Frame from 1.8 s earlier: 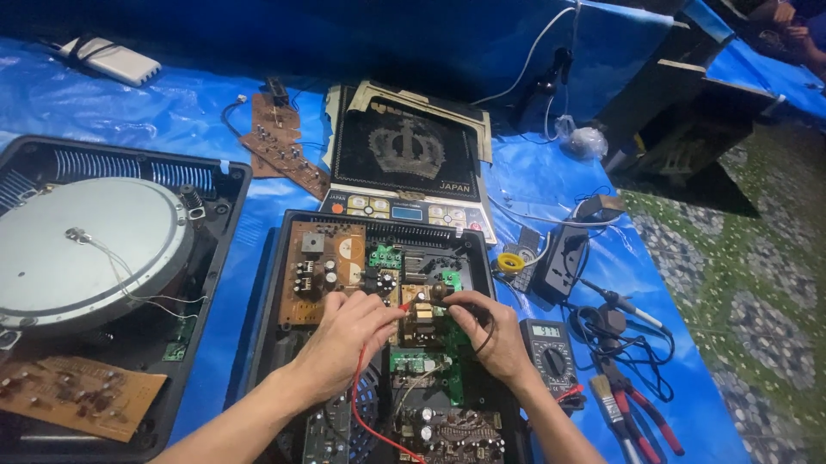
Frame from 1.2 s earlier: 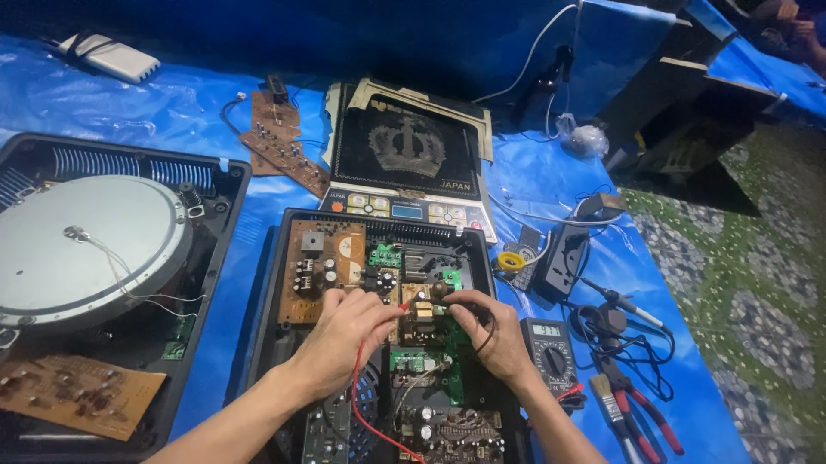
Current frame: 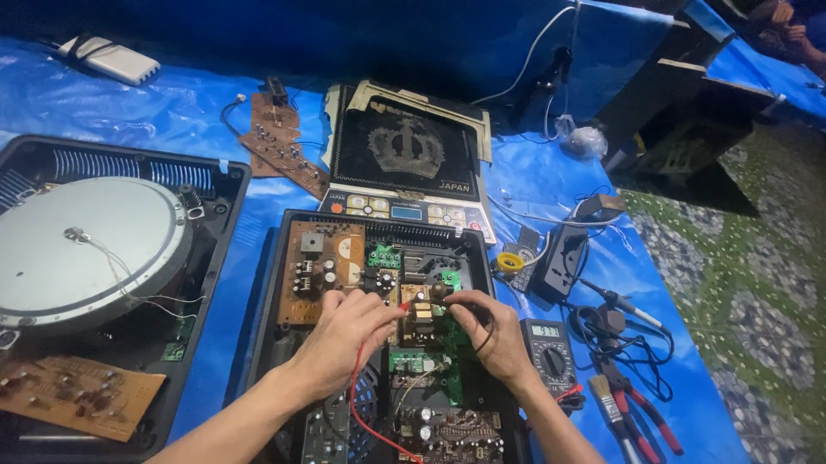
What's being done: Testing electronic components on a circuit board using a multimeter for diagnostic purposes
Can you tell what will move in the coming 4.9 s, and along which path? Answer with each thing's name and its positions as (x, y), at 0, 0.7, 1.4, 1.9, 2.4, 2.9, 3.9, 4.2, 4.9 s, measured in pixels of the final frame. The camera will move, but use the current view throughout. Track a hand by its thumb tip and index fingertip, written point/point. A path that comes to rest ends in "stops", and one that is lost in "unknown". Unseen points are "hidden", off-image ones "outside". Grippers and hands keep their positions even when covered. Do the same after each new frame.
black multimeter probe: (462, 305) (461, 306) (459, 305) (453, 308) (452, 312) (456, 313) (453, 321) (454, 325) (462, 320)
left hand: (395, 332)/(407, 314) (395, 331)/(404, 317) (395, 332)/(406, 317) (397, 331)/(406, 313) (394, 330)/(405, 312) (395, 331)/(405, 313) (396, 336)/(405, 321) (397, 339)/(403, 328) (401, 338)/(403, 332)
right hand: (454, 308)/(444, 303) (452, 308)/(445, 302) (450, 309)/(441, 302) (451, 312)/(442, 302) (448, 317)/(440, 306) (450, 314)/(441, 306) (447, 320)/(439, 313) (450, 323)/(442, 322) (457, 318)/(448, 313)

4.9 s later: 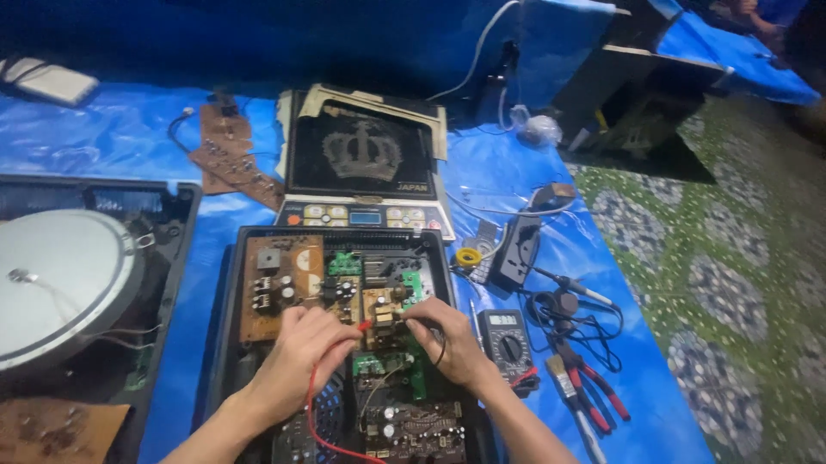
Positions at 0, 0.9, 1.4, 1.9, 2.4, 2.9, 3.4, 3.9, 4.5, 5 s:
red multimeter probe: (361, 327) (434, 323) (601, 338) (526, 310) stops
black multimeter probe: (419, 321) (466, 361) (619, 355) (531, 322) (531, 314) (531, 314) (531, 314) (531, 314) (531, 314) hidden
left hand: (358, 348)/(359, 341) (452, 366)/(452, 342) (389, 368)/(410, 327) (390, 372)/(401, 337) (381, 369)/(395, 337) (378, 367)/(390, 337) (362, 326)/(369, 309) (352, 319)/(357, 305) (353, 322)/(359, 310) (379, 339)/(387, 320)
right hand: (411, 322)/(403, 318) (470, 383)/(446, 332) (636, 371)/(626, 353) (531, 342)/(532, 326) (511, 360)/(513, 344) (483, 359)/(488, 356) (563, 298)/(562, 291) (550, 286)/(556, 276) (550, 285)/(555, 274) (551, 287)/(547, 276)

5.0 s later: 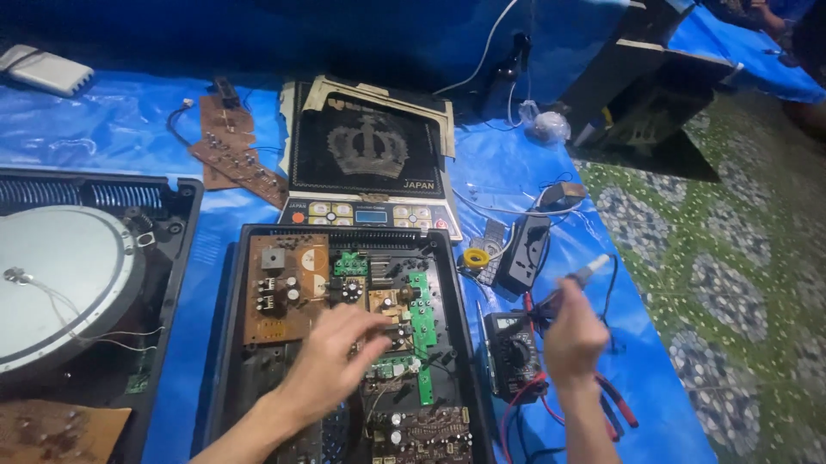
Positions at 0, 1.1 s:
soldering iron: (577, 280) (452, 307)
left hand: (388, 344)/(396, 324) (387, 350)/(395, 355)
right hand: (564, 292)/(561, 281) (467, 294)/(445, 293)

